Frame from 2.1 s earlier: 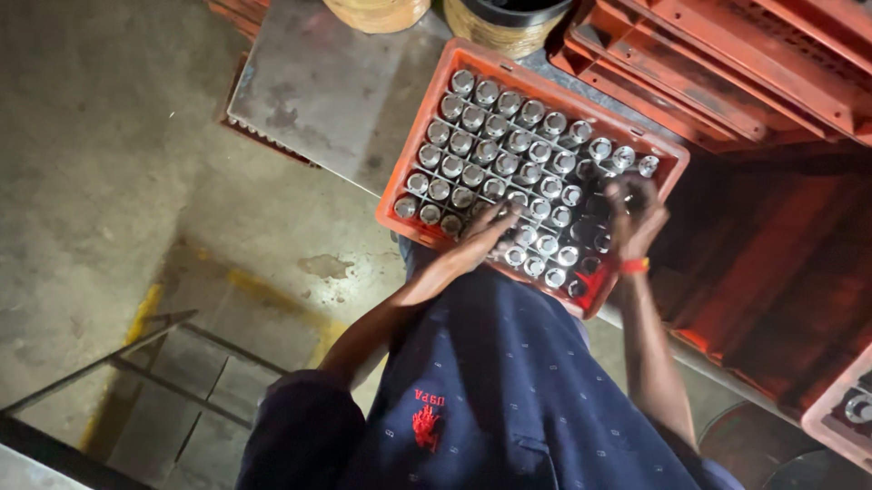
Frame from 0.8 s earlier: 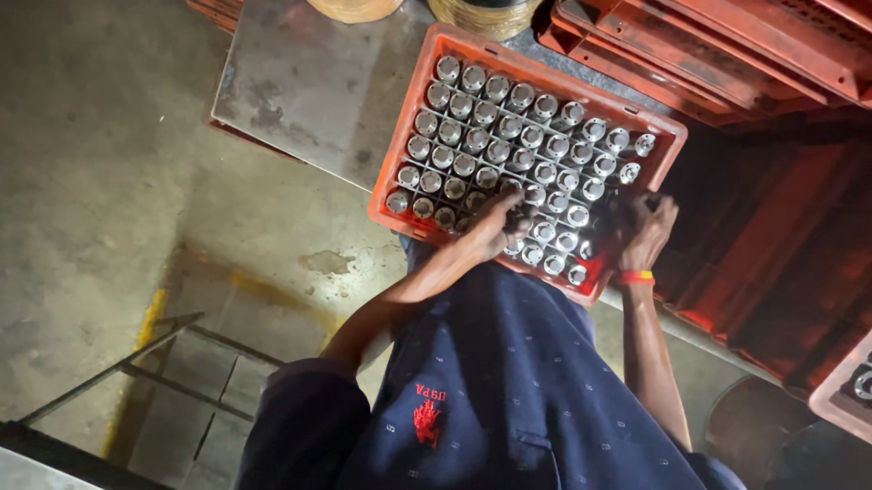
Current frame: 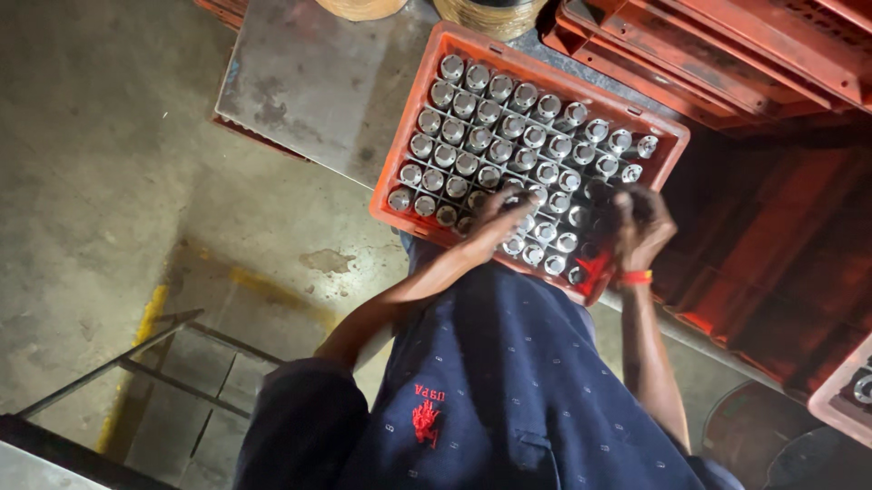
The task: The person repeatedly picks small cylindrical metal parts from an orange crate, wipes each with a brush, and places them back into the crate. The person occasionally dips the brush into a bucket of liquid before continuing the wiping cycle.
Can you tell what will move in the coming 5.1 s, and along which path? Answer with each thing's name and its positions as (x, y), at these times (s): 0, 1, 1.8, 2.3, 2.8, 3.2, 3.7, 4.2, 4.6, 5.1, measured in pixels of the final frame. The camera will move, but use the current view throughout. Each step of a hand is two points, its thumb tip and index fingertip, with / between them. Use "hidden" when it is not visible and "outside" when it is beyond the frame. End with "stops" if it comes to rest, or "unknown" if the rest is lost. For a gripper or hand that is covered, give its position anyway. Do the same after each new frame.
cream cylindrical brush tool: hidden hidden hidden outside outside (499, 217) (561, 247) (581, 256) (602, 276) (578, 281)
left hand: (534, 202)/(527, 197) (513, 197)/(519, 201) (333, 39)/(382, 11) outside outside (508, 243)/(484, 189) (539, 266)/(524, 226) (522, 235)/(523, 250) (411, 147)/(372, 122) (403, 141)/(362, 121)
right hand: (621, 195)/(626, 193) (650, 158)/(664, 157) (659, 198)/(682, 187) (688, 208)/(719, 205) (691, 215)/(725, 215) (545, 249)/(592, 207) (592, 250)/(606, 213) (583, 268)/(635, 235) (580, 278)/(637, 260) (560, 281)/(575, 261)

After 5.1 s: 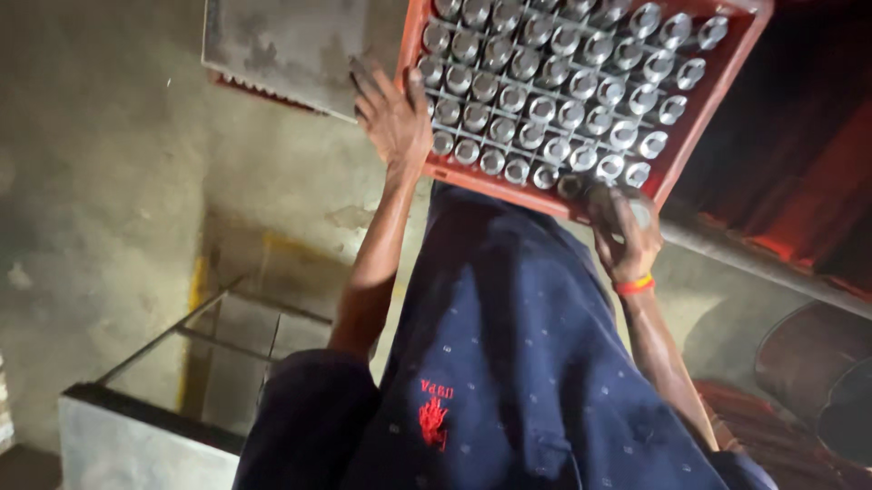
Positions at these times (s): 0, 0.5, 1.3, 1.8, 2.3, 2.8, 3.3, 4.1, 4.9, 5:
cream cylindrical brush tool: (623, 211) (635, 180) (664, 139) (714, 99) (787, 74) (769, 56) (755, 32) (684, 6) outside outside
left hand: (413, 73)/(364, 55) (413, 71)/(364, 55) (415, 74)/(367, 58) (417, 73)/(374, 60) (418, 76)/(379, 57) (418, 77)/(380, 56) (423, 74)/(386, 55) (435, 70)/(398, 54) stops
right hand: (601, 214)/(619, 189) (610, 190)/(631, 164) (637, 151)/(657, 127) (693, 106)/(749, 79) (763, 84)/(845, 69) (742, 51)/(795, 17) (742, 37)/outside (663, 16)/outside (684, 12)/outside outside

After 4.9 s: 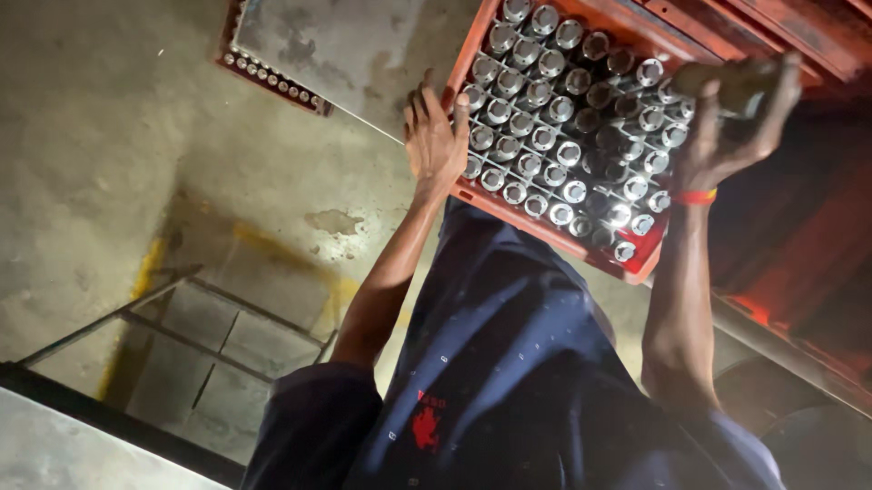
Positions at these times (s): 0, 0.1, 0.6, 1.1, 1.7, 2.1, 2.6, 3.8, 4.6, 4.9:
cream cylindrical brush tool: (725, 87) (685, 69) (714, 148) (655, 164) (670, 152) (635, 209) (641, 230) (586, 164) (592, 214) (615, 180)
left hand: (462, 97)/(429, 73) (462, 95)/(428, 73) (462, 95)/(430, 71) (461, 94)/(432, 71) (461, 92)/(430, 70) (460, 90)/(433, 74) (460, 89)/(431, 65) (476, 102)/(452, 81) (495, 120)/(467, 91) (491, 122)/(466, 92)
right hand: (694, 92)/(756, 65) (663, 67)/(721, 27) (696, 147)/(763, 135) (636, 163)/(671, 147) (662, 151)/(719, 129) (629, 210)/(665, 191) (612, 234)/(637, 221) (567, 179)/(595, 157) (573, 223)/(598, 214) (592, 185)/(632, 165)

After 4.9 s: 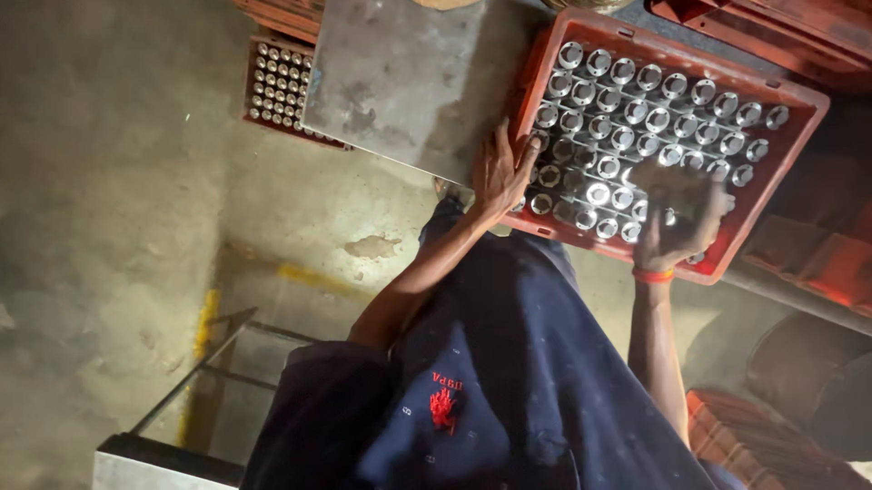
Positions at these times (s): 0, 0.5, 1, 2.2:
cream cylindrical brush tool: (672, 185) (664, 169) (669, 133) (693, 101)
left hand: (536, 144)/(505, 118) (524, 133)/(493, 104) (521, 130)/(485, 104) (527, 130)/(493, 102)
right hand: (647, 191)/(689, 170) (651, 174)/(687, 147) (664, 131)/(692, 101) (683, 92)/(713, 71)

